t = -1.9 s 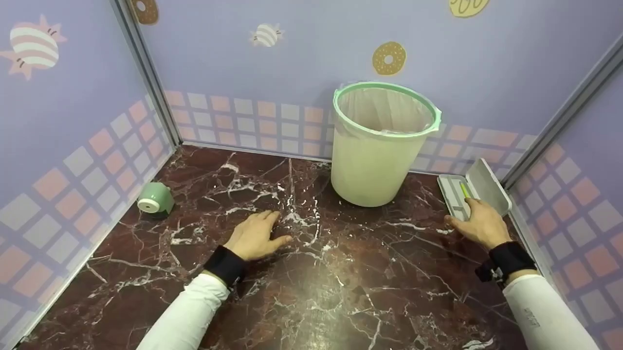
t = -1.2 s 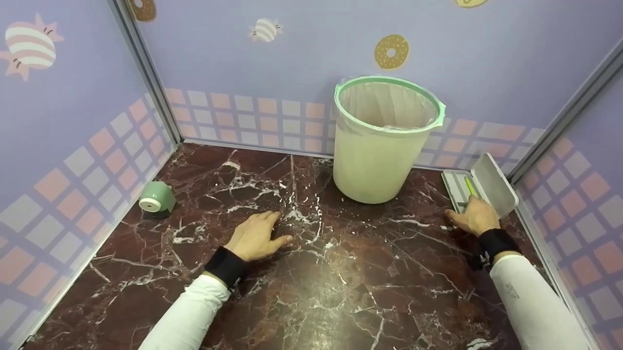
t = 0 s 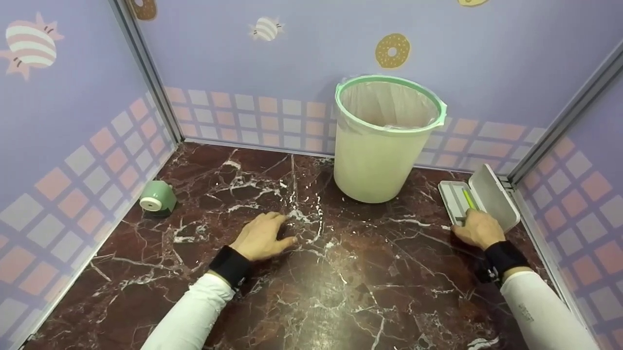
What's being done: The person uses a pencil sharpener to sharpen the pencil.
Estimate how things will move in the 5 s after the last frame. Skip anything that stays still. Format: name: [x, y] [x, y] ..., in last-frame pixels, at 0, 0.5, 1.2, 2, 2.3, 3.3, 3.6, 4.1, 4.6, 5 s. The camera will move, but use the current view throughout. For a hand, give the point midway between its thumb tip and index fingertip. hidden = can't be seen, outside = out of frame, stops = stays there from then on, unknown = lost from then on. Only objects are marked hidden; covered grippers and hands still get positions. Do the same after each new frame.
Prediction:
light grey hinged pencil case: [478, 201] [472, 205] [467, 216] [448, 220] [444, 222] [415, 230] [400, 231] [383, 233] [377, 235] [376, 236]
yellow-green pencil: [471, 201] [464, 204] [458, 215] [437, 222] [433, 224] [404, 230] [391, 233] [378, 236] [374, 238] [373, 240]
left hand: [288, 223] [291, 221] [298, 222] [308, 220] [316, 218] [351, 218] [359, 226] [359, 228] [358, 234] [352, 235]
right hand: [457, 221] [451, 228] [447, 243] [442, 251] [440, 254] [420, 258] [408, 258] [393, 258] [387, 259] [385, 259]

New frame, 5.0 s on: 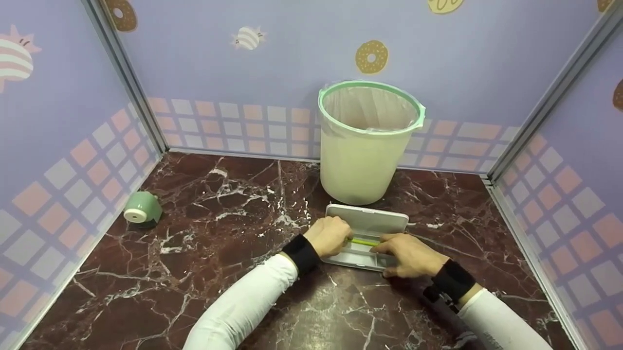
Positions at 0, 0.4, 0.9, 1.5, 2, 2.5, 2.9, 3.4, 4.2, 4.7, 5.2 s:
light grey hinged pencil case: [364, 237] [360, 238] [355, 238] [349, 237] [345, 231] [343, 228] [341, 222] stops
yellow-green pencil: [361, 241] [357, 245] [352, 246] [346, 245] [344, 235] [343, 233] [340, 228] [342, 222] [352, 211] [363, 209] [367, 209]
left hand: [340, 237] [335, 238] [334, 234] [328, 231] [324, 227] [324, 224] [321, 223] [318, 221] [324, 221] [342, 219] [353, 226]
right hand: [374, 259] [370, 260] [366, 260] [360, 258] [357, 252] [354, 249] [351, 243] [351, 242] [352, 234] [356, 219] [357, 215]

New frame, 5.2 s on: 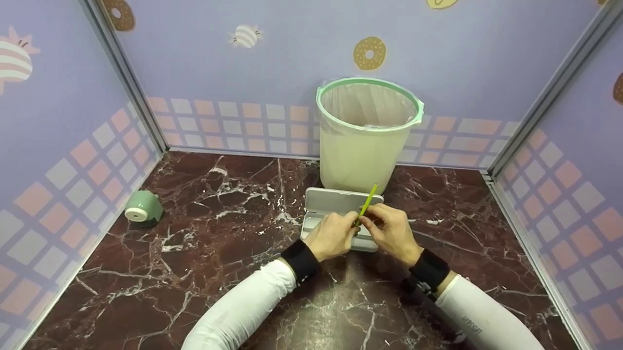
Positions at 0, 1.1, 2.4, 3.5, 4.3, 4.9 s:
yellow-green pencil: [366, 206] [354, 215] [353, 220] [352, 225] stops
green crank pencil sharpener: [143, 208] [143, 208] [143, 208] [143, 200] [145, 199] [177, 191]
left hand: [352, 223] [329, 226] [205, 174] [150, 197] [155, 194] [186, 184]
right hand: [356, 212] [356, 218] [358, 221] [358, 226] stops

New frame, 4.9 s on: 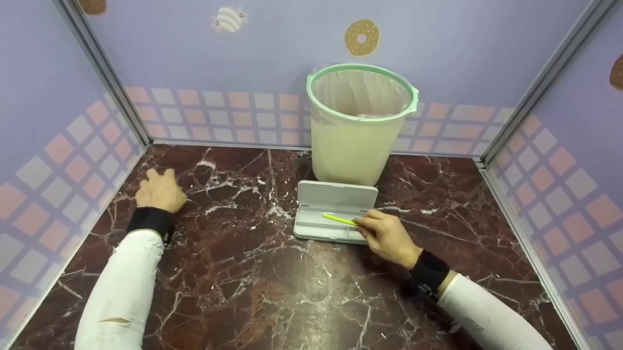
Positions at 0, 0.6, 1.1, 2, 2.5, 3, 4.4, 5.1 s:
yellow-green pencil: [345, 221] [345, 222] [345, 223] [343, 226] [342, 227] [342, 228] [340, 230] [335, 242]
green crank pencil sharpener: [162, 189] [204, 189] [238, 200] [278, 229] [284, 235] [283, 237] [291, 246] [297, 246]
left hand: [172, 180] [215, 181] [244, 200] [285, 228] [288, 232] [298, 237] [292, 249] [299, 251]
right hand: [351, 222] [350, 223] [348, 224] [349, 225] [348, 226] [348, 227] [347, 229] [345, 241]

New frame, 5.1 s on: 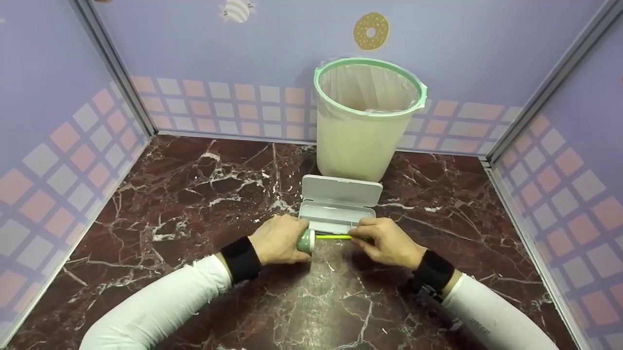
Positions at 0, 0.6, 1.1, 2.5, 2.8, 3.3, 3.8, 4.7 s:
yellow-green pencil: [339, 237] [337, 240] [335, 242] [333, 243] [331, 243] [326, 242] [324, 242] [321, 241]
right hand: [348, 236] [346, 238] [342, 241] [335, 244] [333, 243] [328, 243] [326, 243] [322, 242]

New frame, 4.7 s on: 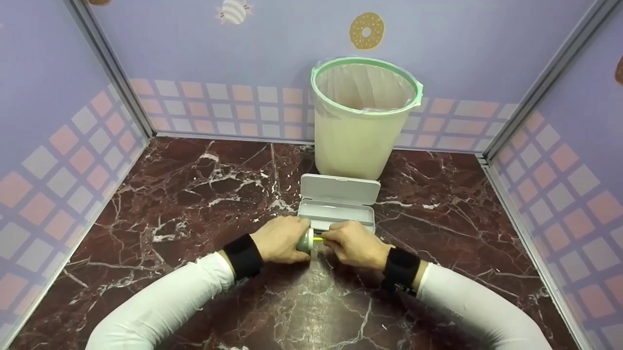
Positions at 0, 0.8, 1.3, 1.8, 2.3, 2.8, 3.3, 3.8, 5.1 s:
yellow-green pencil: [320, 239] [346, 239] [362, 239] [362, 239] [360, 239] [360, 238] [359, 238] [359, 237] hidden
left hand: [303, 243] [289, 231] [269, 232] [272, 224] [266, 224] [264, 230] [269, 255] [269, 250] [273, 218]
right hand: [322, 240] [296, 233] [291, 232] [295, 236] stops

